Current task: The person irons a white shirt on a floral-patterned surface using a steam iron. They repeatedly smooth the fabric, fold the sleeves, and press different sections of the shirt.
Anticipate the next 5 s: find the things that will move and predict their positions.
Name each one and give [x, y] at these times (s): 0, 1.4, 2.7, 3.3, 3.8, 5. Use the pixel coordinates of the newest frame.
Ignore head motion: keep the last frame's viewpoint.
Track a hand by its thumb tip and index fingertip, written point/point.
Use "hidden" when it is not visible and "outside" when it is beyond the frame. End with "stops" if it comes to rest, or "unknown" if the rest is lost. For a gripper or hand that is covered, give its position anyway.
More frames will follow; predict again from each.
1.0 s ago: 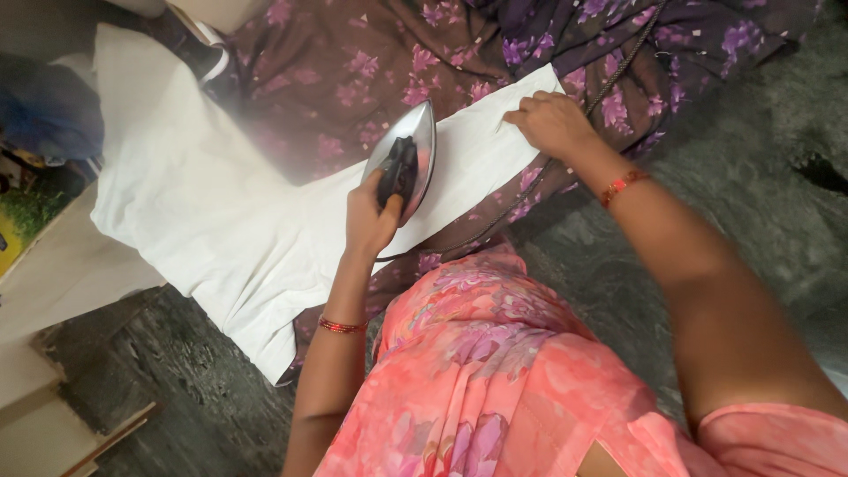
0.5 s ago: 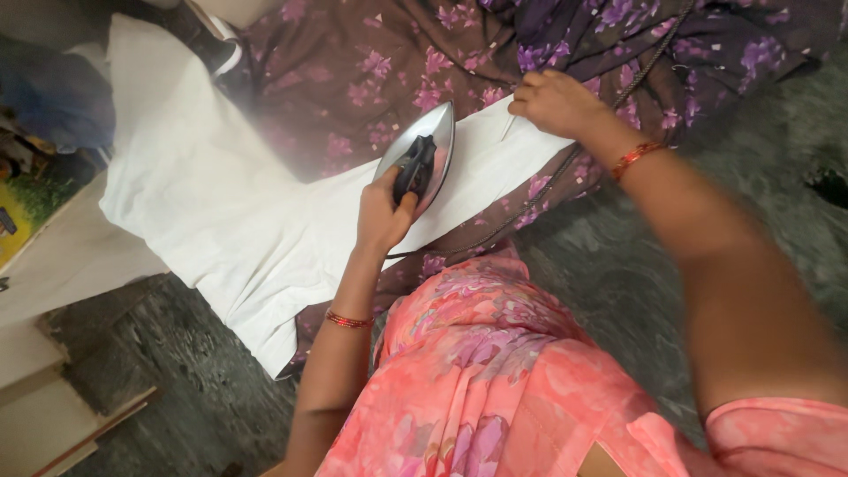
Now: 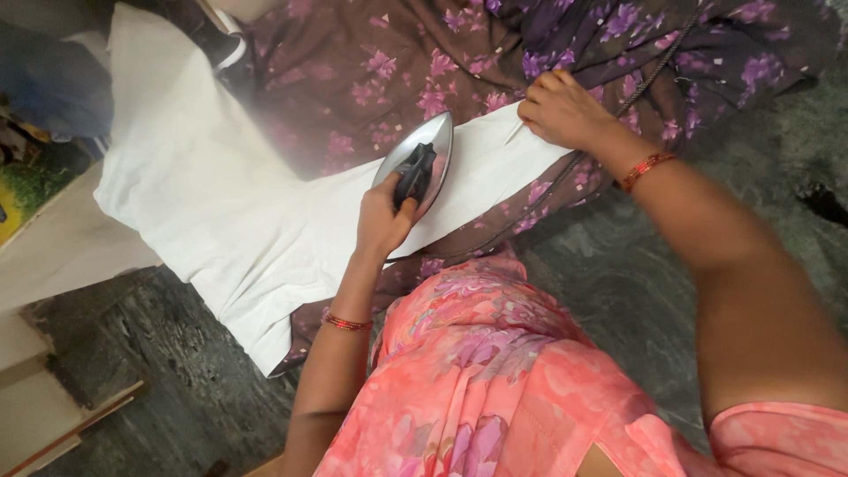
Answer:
silver steam iron with black handle: [416, 170] [422, 173] [430, 172] [442, 165] [452, 168] [408, 187]
left hand: [408, 200]/[408, 184] [414, 201]/[414, 180] [435, 197]/[430, 178] [450, 175]/[438, 168] [459, 183]/[447, 176] [411, 196]/[398, 186]
right hand: [529, 122]/[528, 117] [507, 135]/[504, 133] [494, 158]/[494, 119] [506, 158]/[498, 129] [523, 146]/[504, 131] [532, 140]/[512, 121]

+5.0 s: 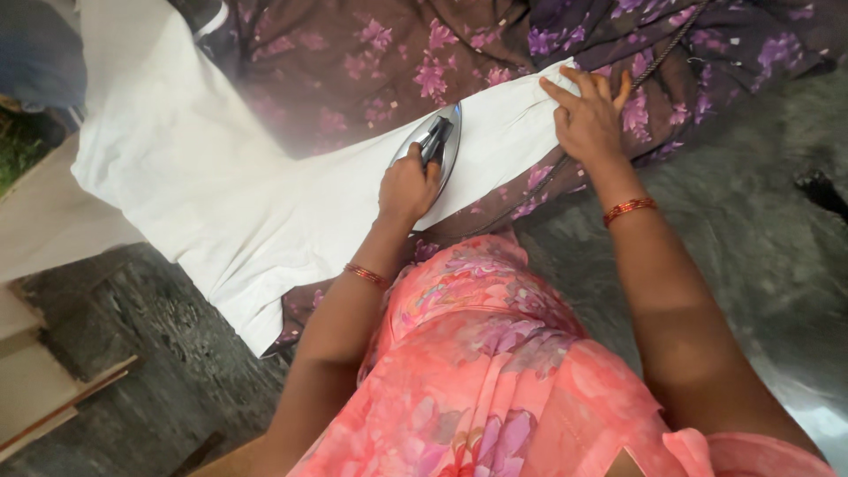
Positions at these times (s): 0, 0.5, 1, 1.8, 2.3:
silver steam iron with black handle: [428, 152] [436, 164] [449, 162] [478, 168] [447, 168]
left hand: [431, 162]/[417, 151] [441, 177]/[431, 165] [464, 177]/[449, 167] [496, 179]/[478, 170] [460, 176]/[441, 169]
right hand: [562, 106]/[542, 84] [562, 106]/[542, 88] [549, 139]/[563, 102] [560, 142]/[569, 105] [558, 142]/[569, 106]

